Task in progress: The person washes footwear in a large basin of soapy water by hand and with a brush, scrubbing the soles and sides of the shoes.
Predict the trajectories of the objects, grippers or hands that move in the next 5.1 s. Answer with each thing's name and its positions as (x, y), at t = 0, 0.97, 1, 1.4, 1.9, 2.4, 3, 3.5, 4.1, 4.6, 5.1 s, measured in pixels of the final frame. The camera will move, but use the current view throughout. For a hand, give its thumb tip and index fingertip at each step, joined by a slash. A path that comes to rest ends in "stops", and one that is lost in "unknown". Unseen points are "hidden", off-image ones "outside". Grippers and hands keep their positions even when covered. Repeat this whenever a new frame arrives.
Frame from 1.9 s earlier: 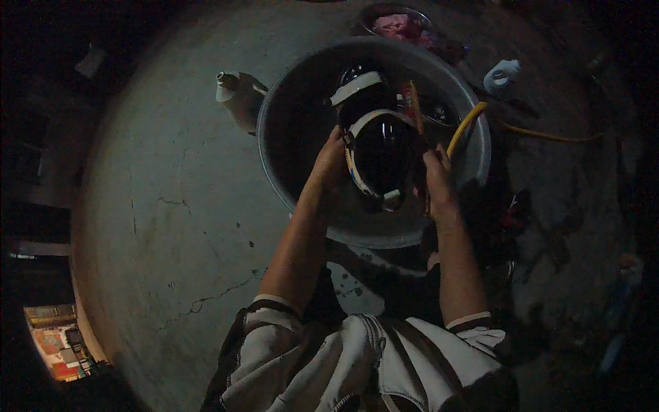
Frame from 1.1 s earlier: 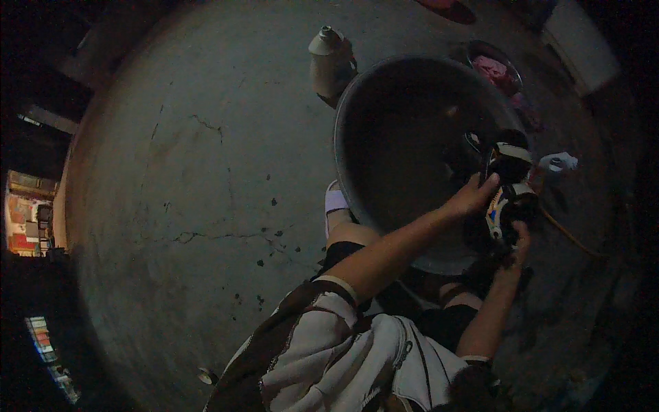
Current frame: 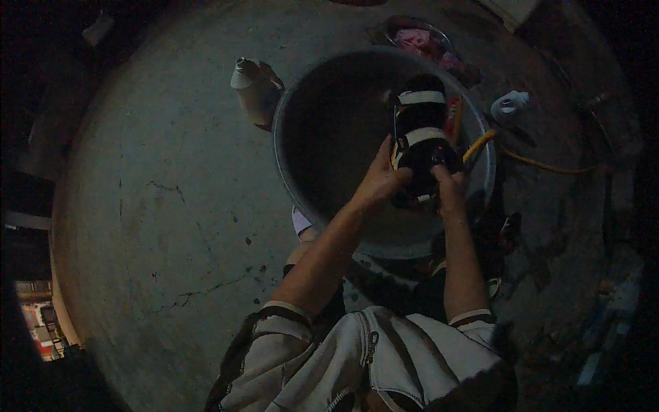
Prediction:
black sandal with white straps: (422, 137) (425, 127) (429, 126) (459, 128) (479, 142) (388, 136) (395, 136) (352, 125) (380, 129) (395, 124) (406, 132)
wooden scrub brush with red bristles: (454, 126) (459, 161) (463, 158) (497, 160) (514, 162) (439, 141) (440, 137) (402, 151) (446, 132) (456, 133) (460, 140)
left hand: (410, 171)/(399, 135) (418, 144)/(401, 131) (419, 144)/(399, 128) (457, 142)/(433, 130) (475, 161)/(462, 139) (381, 148)/(383, 143) (388, 151)/(383, 141) (353, 136)/(365, 134) (374, 143)/(377, 137) (379, 145)/(382, 136) (407, 153)/(402, 154)
right hand: (435, 166)/(434, 163) (456, 153)/(445, 153) (458, 151)/(447, 152) (500, 164)/(490, 158) (516, 174)/(501, 165) (442, 172)/(454, 155) (441, 160)/(447, 141) (419, 200)/(418, 173) (441, 159)/(446, 145) (430, 149)/(432, 149) (426, 160)/(437, 163)

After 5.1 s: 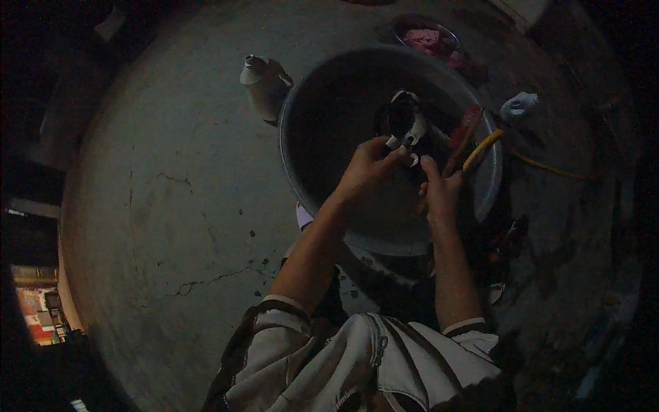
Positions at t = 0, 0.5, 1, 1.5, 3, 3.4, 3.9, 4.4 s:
black sandal with white straps: (407, 129) (397, 148) (382, 143) (409, 146) (377, 146) (407, 135) (430, 117) (398, 133)
wooden scrub brush with red bristles: (462, 139) (440, 133) (411, 136) (434, 160) (412, 134) (447, 196) (463, 154) (435, 146)
left hand: (405, 148)/(401, 149) (393, 138)/(391, 138) (403, 154)/(402, 142) (410, 161)/(409, 148) (398, 143)/(403, 143) (418, 165)/(413, 151) (399, 144)/(401, 143) (375, 124)/(392, 126)
right hand: (426, 158)/(439, 162) (433, 168)/(450, 152) (415, 162)/(421, 142) (441, 153)/(428, 161) (419, 156)/(422, 137) (454, 149)/(438, 160) (445, 165)/(442, 159) (419, 174)/(423, 164)

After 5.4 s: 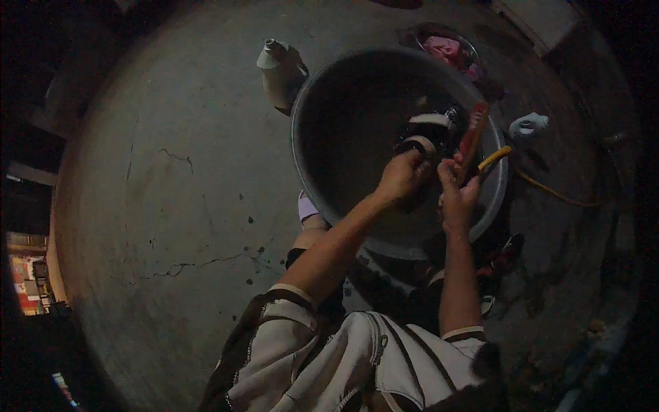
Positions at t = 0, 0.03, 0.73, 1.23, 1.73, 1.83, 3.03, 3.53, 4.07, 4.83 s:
black sandal with white straps: (427, 139) (430, 142) (477, 200) (416, 193) (406, 200) (410, 199) (403, 178) (413, 169) (403, 178) (384, 206)
wooden scrub brush with red bristles: (472, 139) (469, 139) (504, 180) (459, 186) (426, 191) (430, 189) (433, 163) (448, 182) (417, 209) (452, 230)
left hand: (424, 163)/(420, 159) (428, 167)/(426, 163) (474, 200)/(478, 185) (463, 161)/(466, 152) (518, 186)/(518, 184) (526, 183)/(525, 180) (500, 202)/(501, 195) (384, 177)/(374, 167) (387, 205)/(386, 185) (368, 194)/(385, 200)
right hand: (444, 163)/(458, 158) (442, 166)/(459, 161) (489, 189)/(487, 189) (442, 186)/(450, 183) (410, 201)/(417, 202) (413, 199)/(418, 200) (424, 173)/(429, 174) (441, 176)/(437, 176) (433, 192)/(422, 192) (428, 246)/(432, 230)

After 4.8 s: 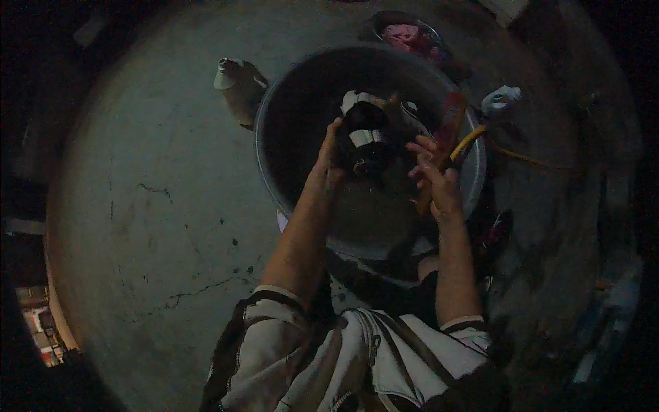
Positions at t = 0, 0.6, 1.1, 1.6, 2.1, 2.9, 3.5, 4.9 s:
black sandal with white straps: (364, 132) (371, 155) (400, 130) (383, 132) (360, 130) (385, 127) (391, 136) (341, 131)
wooden scrub brush with red bristles: (445, 136) (399, 126) (427, 140) (419, 138) (487, 168) (373, 135) (433, 124) (391, 154)
left hand: (343, 117)/(363, 130) (351, 135)/(374, 147) (366, 175)/(355, 119) (368, 171)/(362, 119) (361, 153)/(350, 125) (380, 151)/(372, 132) (386, 161)/(383, 139) (340, 128)/(345, 122)
right hand: (423, 157)/(422, 144) (388, 156)/(389, 148) (421, 138)/(410, 133) (417, 127)/(405, 124) (501, 141)/(489, 134) (381, 179)/(382, 148) (438, 136)/(443, 120) (402, 188)/(402, 162)

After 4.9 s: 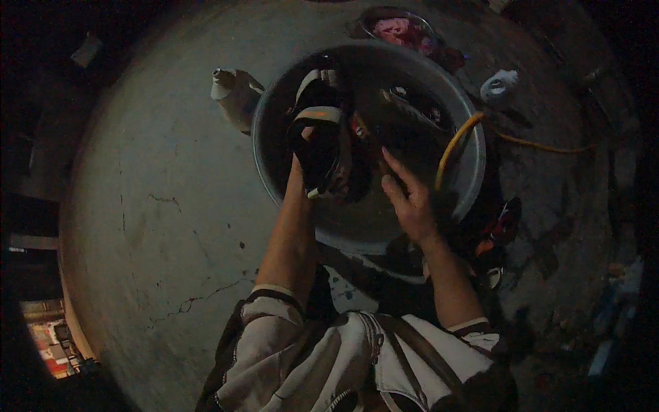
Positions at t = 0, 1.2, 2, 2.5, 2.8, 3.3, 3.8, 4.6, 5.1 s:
black sandal with white straps: (323, 129) (297, 133) (332, 123) (327, 118) (309, 120) (304, 117) (309, 121) (330, 118) (341, 115)
wooden scrub brush with red bristles: (371, 146) (384, 138) (382, 141) (396, 163) (385, 156) (356, 137) (343, 144) (374, 125) (386, 134)
left hand: (320, 126)/(328, 120) (307, 130)/(317, 121) (318, 120)/(332, 117) (312, 120)/(322, 112) (312, 135)/(313, 127) (322, 140)/(317, 126) (332, 141)/(325, 127) (322, 128)/(334, 124) (327, 123)/(337, 120)
right hand: (385, 180)/(384, 154) (390, 174)/(392, 148) (391, 179)/(394, 154) (390, 164)/(396, 153) (391, 204)/(393, 198) (361, 173)/(372, 143) (343, 184)/(350, 152) (380, 155)/(384, 129) (388, 148)/(385, 150)

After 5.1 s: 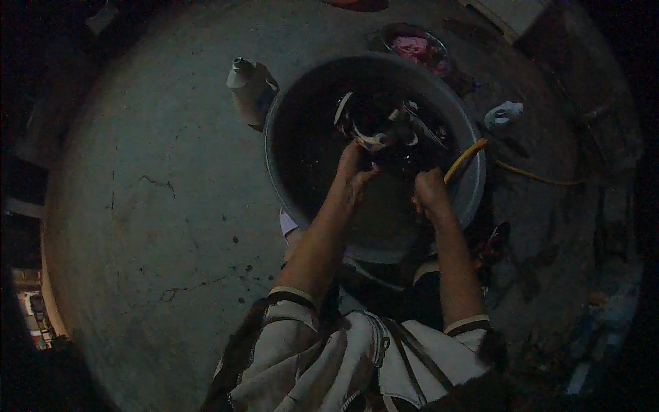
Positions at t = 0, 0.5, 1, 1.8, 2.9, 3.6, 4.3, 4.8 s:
black sandal with white straps: (376, 130) (343, 123) (356, 125) (376, 148) (378, 138) (399, 127) (392, 130) (386, 136)
wooden scrub brush with red bristles: (414, 154) (382, 210) (423, 140) (405, 106) (425, 227) (389, 126) (430, 148) hidden
left hand: (362, 135)/(371, 134) (340, 118)/(350, 114) (348, 123)/(354, 119) (377, 129)/(384, 125) (365, 131)/(367, 127) (388, 142)/(371, 125) (384, 149)/(376, 126) (377, 152)/(361, 137)
right hand: (415, 168)/(410, 169) (395, 201)/(395, 199) (427, 160)/(425, 147) (415, 133)/(420, 110) (416, 198)/(421, 188) (389, 173)/(392, 142) (432, 151)/(428, 154) (407, 212)/(409, 214)

